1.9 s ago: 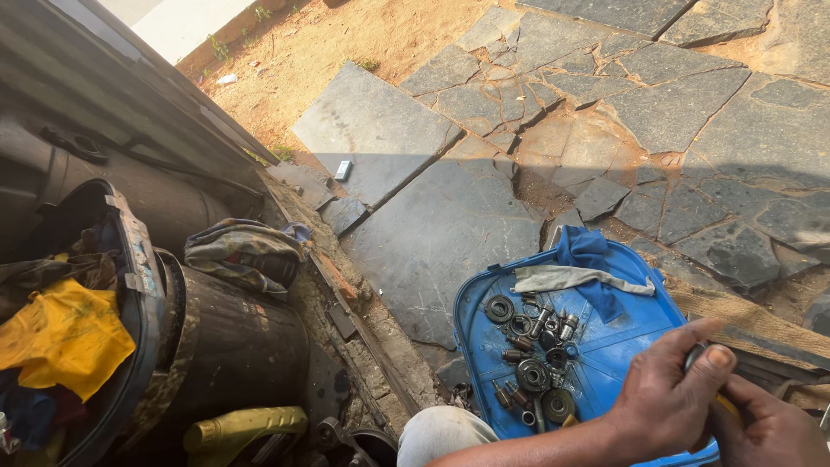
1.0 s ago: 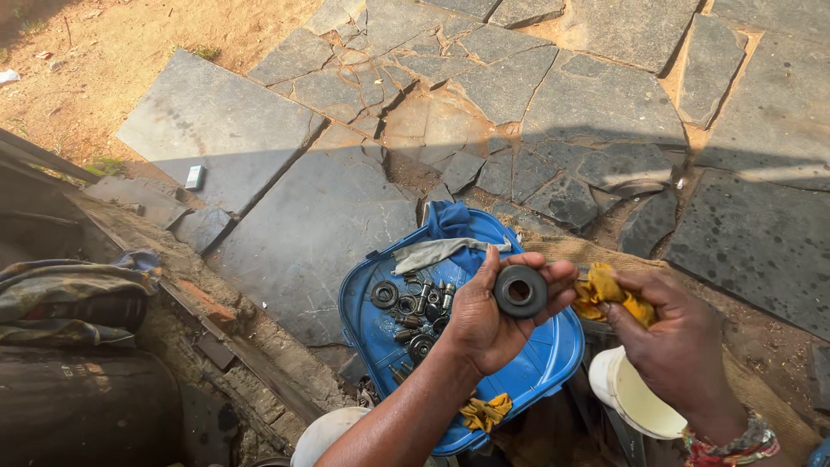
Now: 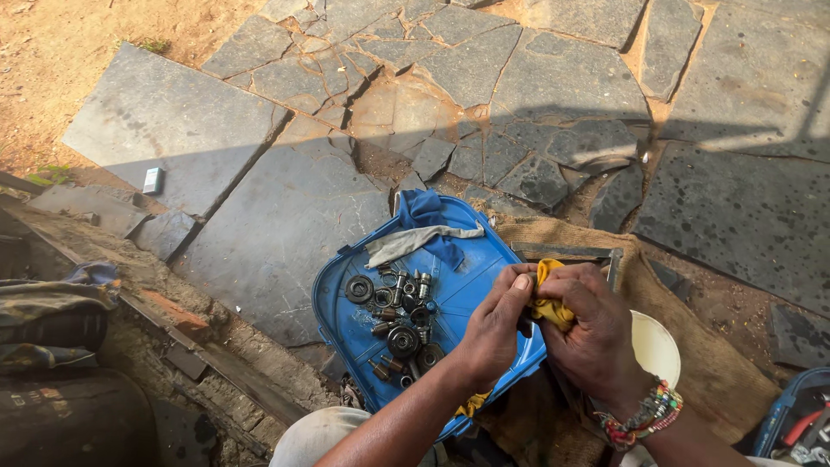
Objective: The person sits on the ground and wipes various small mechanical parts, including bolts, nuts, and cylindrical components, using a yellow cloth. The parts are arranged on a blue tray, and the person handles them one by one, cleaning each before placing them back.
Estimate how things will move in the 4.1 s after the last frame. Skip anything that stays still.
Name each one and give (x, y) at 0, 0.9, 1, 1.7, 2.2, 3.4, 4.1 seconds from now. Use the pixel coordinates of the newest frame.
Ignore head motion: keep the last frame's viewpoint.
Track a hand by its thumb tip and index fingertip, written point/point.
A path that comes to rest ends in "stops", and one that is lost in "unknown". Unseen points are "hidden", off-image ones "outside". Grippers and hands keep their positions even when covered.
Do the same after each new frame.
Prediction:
yellow wiping cloth: (551, 296) (616, 308) (600, 317) (562, 295) (555, 327) (551, 298) (554, 307)
black rubber ring: (527, 309) (538, 318) (528, 321) (461, 257) (458, 258) (516, 276) (519, 288)
left hand: (520, 274)/(545, 272) (568, 335)/(550, 306) (566, 341)/(548, 303) (478, 235)/(485, 230) (486, 248)/(486, 235) (381, 183)/(394, 180) (350, 181)/(375, 179)
right hand: (538, 306)/(542, 287) (575, 293)/(567, 275) (572, 297)/(565, 287) (560, 292)/(544, 285) (537, 312)/(536, 289) (523, 297)/(548, 268) (524, 305)/(553, 279)

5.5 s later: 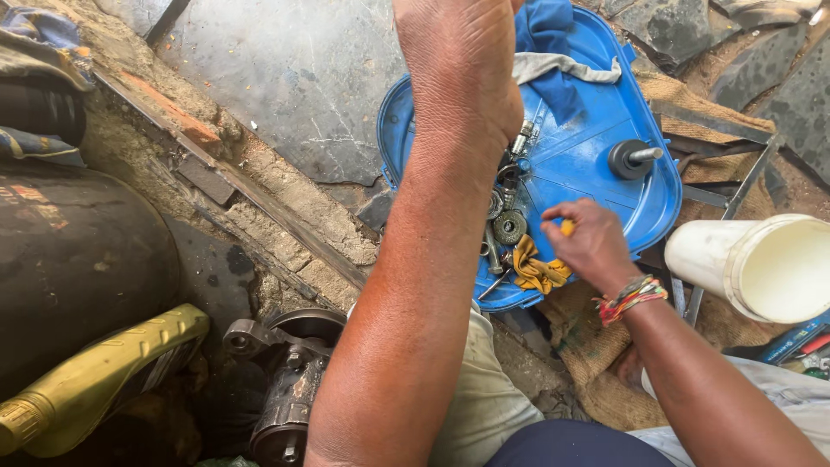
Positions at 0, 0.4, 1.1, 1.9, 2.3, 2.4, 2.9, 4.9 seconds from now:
yellow wiping cloth: (567, 227) (550, 254) (534, 233) hidden hidden hidden (524, 229) (522, 251)
small stained yellow rag: (537, 269) (534, 274) (583, 206) (581, 213) stops
round dark metal bearing: (492, 204) (492, 204) (492, 204) (493, 201) (495, 200) (493, 199) (493, 204) (515, 193)
right hand: (543, 226)/(546, 218) (529, 258)/(539, 247) (521, 225)/(514, 206) (497, 227)/(491, 208) (500, 226)/(496, 210) (499, 229)/(495, 211) (508, 223)/(508, 203) (497, 260)/(504, 231)

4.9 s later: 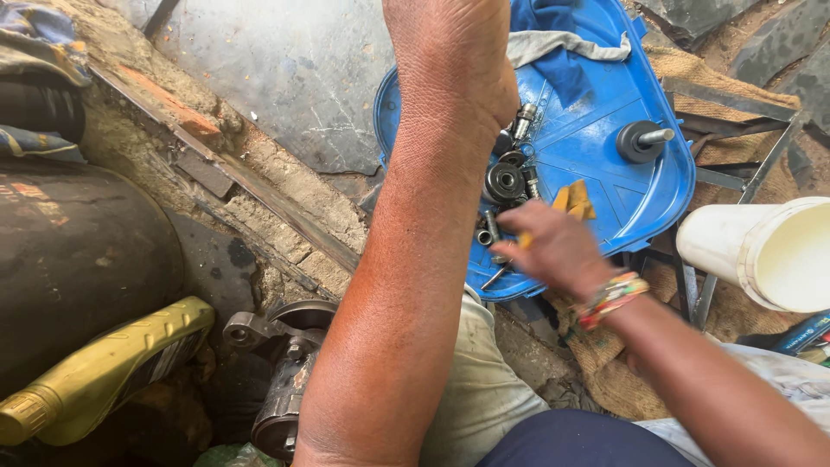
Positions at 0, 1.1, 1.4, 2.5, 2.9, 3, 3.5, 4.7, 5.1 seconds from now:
yellow wiping cloth: (524, 239) (737, 100) (744, 117) (712, 144) (701, 117) (704, 89) (714, 140) (766, 81) (736, 168)
metal sleeve tube: hidden (806, 103) (743, 137) (698, 150) (757, 94) (777, 96) (800, 121) (742, 143) (760, 108)
left hand: outside (757, 106)/(738, 83) (775, 104)/(759, 91) (694, 92)/(734, 84) (714, 67)/(728, 71) (734, 76)/(724, 75) (752, 117)/(741, 115) (775, 94)/(811, 55) (797, 117)/(774, 91)
right hand: (498, 248)/(506, 219) outside/(810, 94) (738, 160)/(758, 125) (702, 169)/(728, 122) (741, 129)/(757, 83) (760, 130)/(775, 81) (771, 153)/(796, 98) (794, 117)/(726, 164) outside/(742, 102)

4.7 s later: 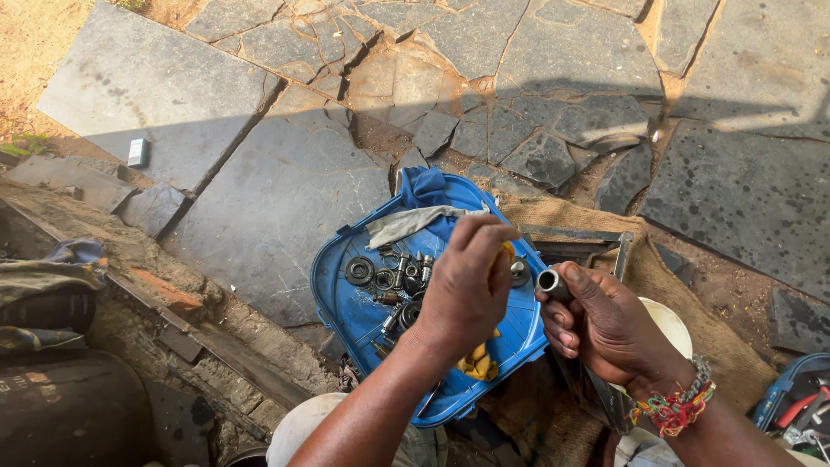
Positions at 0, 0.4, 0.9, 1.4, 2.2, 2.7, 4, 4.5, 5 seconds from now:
yellow wiping cloth: (503, 257) (524, 305) (534, 287) (592, 262) (571, 290) (564, 299) (574, 302) (564, 310) (557, 304)
metal sleeve tube: (552, 283) (537, 264) (487, 245) (529, 280) (517, 274) (513, 277) (526, 291) (533, 282) (476, 233)
left hand: (515, 262)/(517, 242) (541, 272)/(536, 254) (473, 238)/(489, 237) (536, 279)/(534, 264) (520, 258)/(518, 265) (532, 271)/(530, 272) (518, 261)/(529, 308) (545, 293)/(546, 279) (478, 232)/(482, 235)
right hand: (574, 263)/(551, 297) (583, 258)/(544, 256) (556, 264)/(532, 261) (598, 240)/(615, 241) (543, 288)/(544, 278) (542, 283)/(539, 278) (556, 315)/(540, 292) (557, 285)/(551, 282) (581, 267)/(548, 280)

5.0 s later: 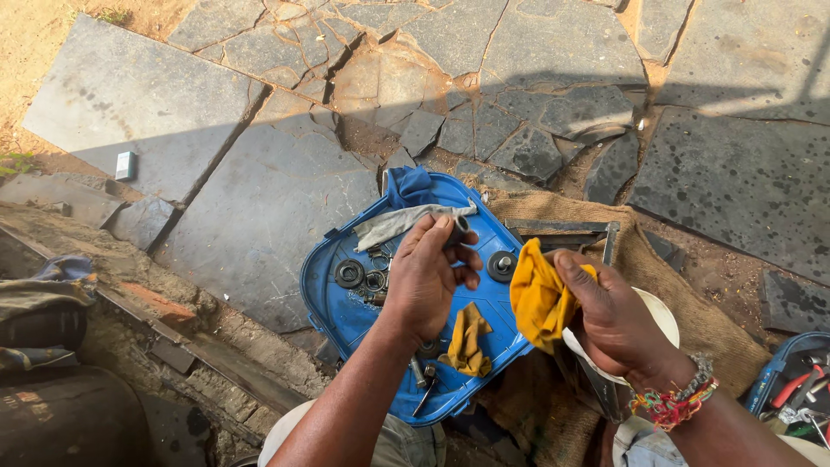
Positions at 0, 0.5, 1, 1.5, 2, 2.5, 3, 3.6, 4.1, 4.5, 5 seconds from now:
yellow wiping cloth: (542, 296) (550, 253) (532, 216) (548, 257) (514, 318) (536, 300) (533, 298) (540, 308) (540, 309) (534, 329) (521, 330)
metal sleeve tube: (458, 228) hidden hidden hidden (491, 261) (508, 268) (502, 269) (512, 278) (518, 276) (525, 280) (514, 277)
left hand: (460, 227)/(464, 230) (493, 254)/(489, 258) (428, 220)/(422, 229) (442, 233)/(434, 229) (476, 237)/(484, 243) (504, 259)/(501, 261) (507, 267)/(505, 267) (518, 278)/(513, 273) (527, 284)/(519, 272) (537, 296)/(522, 277) (547, 300)/(534, 275)
right hand: (565, 257)/(534, 272) (601, 235)/(575, 230) (630, 240)/(619, 229) (633, 240)/(624, 243) (530, 267)/(517, 259) (533, 273)/(538, 258) (535, 278)/(532, 262) (540, 282)/(539, 269) (549, 281)/(546, 267) (552, 279)/(547, 271) (559, 281)/(550, 265)

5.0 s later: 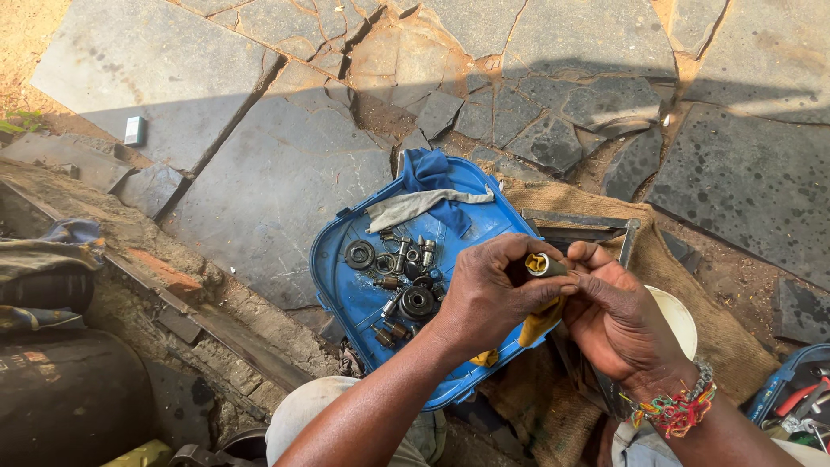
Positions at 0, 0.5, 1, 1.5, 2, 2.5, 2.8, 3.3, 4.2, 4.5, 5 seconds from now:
yellow wiping cloth: (539, 319) (534, 269) (592, 245) (491, 266) (610, 238) (537, 267) (540, 283) (546, 311) (518, 375) (529, 350) (560, 307)
metal sleeve tube: (536, 265) (530, 270) (526, 271) (479, 217) (483, 232) (504, 239) (518, 243) (537, 255) (527, 235) (502, 231) (527, 252)
left hand: (569, 289)/(557, 263) (544, 281)/(539, 257) (554, 287)/(543, 258) (502, 220)/(500, 210) (467, 195)/(484, 222) (531, 252)/(523, 249) (533, 244)/(532, 249) (544, 257)/(531, 239) (543, 254)/(535, 226) (514, 245)/(512, 217) (536, 268)/(531, 203)
right hand: (581, 271)/(572, 254) (541, 286)/(549, 254) (663, 225)/(654, 222) (506, 333)/(508, 329) (647, 229)/(624, 184) (542, 257)/(533, 271) (550, 268)/(544, 275) (560, 232)/(541, 238) (500, 314)/(486, 333) (495, 313)/(494, 310) (545, 259)/(535, 238)

